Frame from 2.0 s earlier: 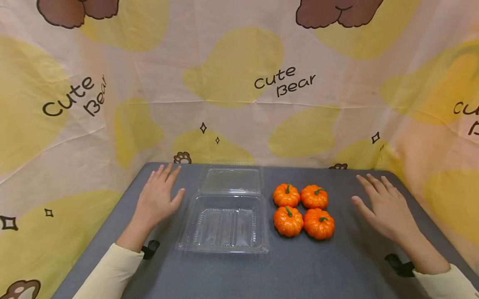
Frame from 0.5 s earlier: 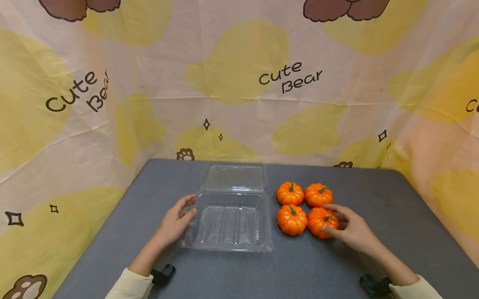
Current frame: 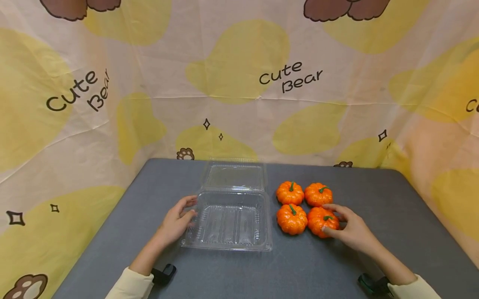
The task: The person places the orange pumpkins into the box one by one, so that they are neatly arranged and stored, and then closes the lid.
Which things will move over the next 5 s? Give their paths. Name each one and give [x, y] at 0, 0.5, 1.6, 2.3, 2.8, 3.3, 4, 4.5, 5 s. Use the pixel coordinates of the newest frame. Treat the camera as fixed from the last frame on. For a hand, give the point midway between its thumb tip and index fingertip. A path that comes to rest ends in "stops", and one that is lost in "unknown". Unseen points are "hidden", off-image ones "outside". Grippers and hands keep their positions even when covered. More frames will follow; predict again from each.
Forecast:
small orange pumpkin: [323, 223] [327, 219] [298, 205] [265, 205] [238, 214] [219, 222] [211, 226] stops
right hand: [319, 218] [324, 214] [297, 201] [263, 203] [234, 211] [214, 219] [206, 223] stops

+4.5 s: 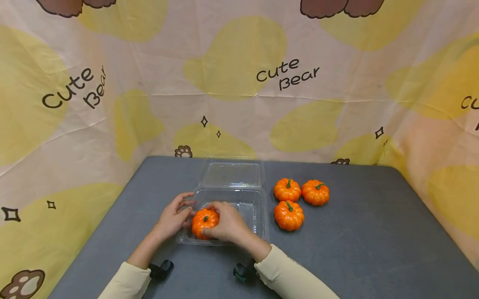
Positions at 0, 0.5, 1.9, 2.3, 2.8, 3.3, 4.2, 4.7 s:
small orange pumpkin: [289, 216] [289, 216] [289, 216] [289, 216] [288, 215] [288, 215] [277, 204] [254, 204]
right hand: [201, 222] [201, 218] [276, 199] [282, 205] [284, 210] [284, 211] [275, 202] [252, 202]

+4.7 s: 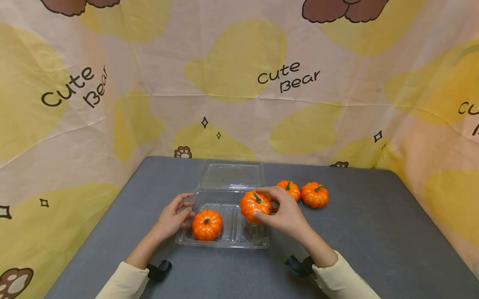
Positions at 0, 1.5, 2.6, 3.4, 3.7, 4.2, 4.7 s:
small orange pumpkin: [255, 206] [235, 227] stops
right hand: [252, 204] [230, 226] [230, 219] [253, 192] [269, 180] [290, 169] [306, 168]

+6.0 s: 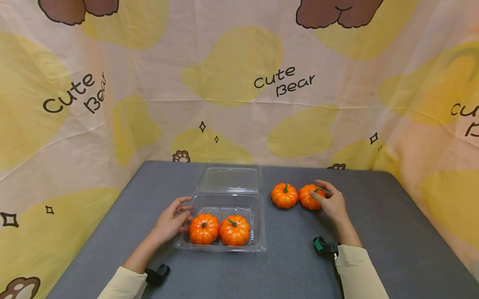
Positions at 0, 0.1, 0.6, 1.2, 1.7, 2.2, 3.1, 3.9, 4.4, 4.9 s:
small orange pumpkin: [311, 198] [312, 198] [312, 197] [312, 197] [316, 192] [316, 187] [299, 178] [268, 176] [249, 181] [231, 189]
right hand: [312, 187] [311, 188] [310, 189] [311, 189] [316, 184] [315, 179] [296, 172] [264, 171] [241, 178] [222, 189]

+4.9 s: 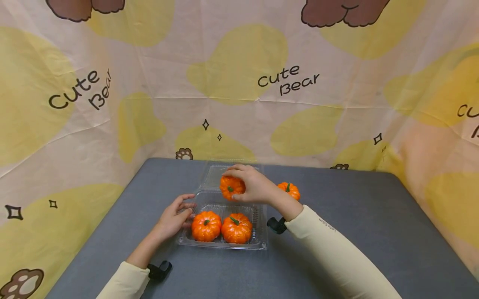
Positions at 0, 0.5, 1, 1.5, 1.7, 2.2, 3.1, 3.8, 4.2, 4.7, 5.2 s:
small orange pumpkin: [234, 187] [219, 196] [215, 199] [214, 201] [214, 201] [217, 203] stops
right hand: [225, 187] [211, 198] [206, 201] [206, 202] [206, 200] [209, 200] [213, 196] [242, 180] [263, 174] [279, 176] [286, 183]

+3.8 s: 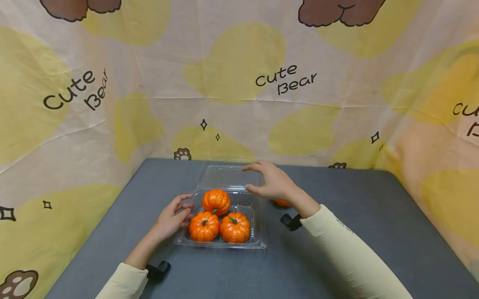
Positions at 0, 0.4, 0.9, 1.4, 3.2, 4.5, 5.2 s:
small orange pumpkin: [283, 202] [283, 202] [283, 202] [283, 202] [272, 183] [244, 190] [240, 195]
right hand: [241, 180] [262, 173] [278, 175] [284, 183] [276, 182] [245, 191] [241, 198]

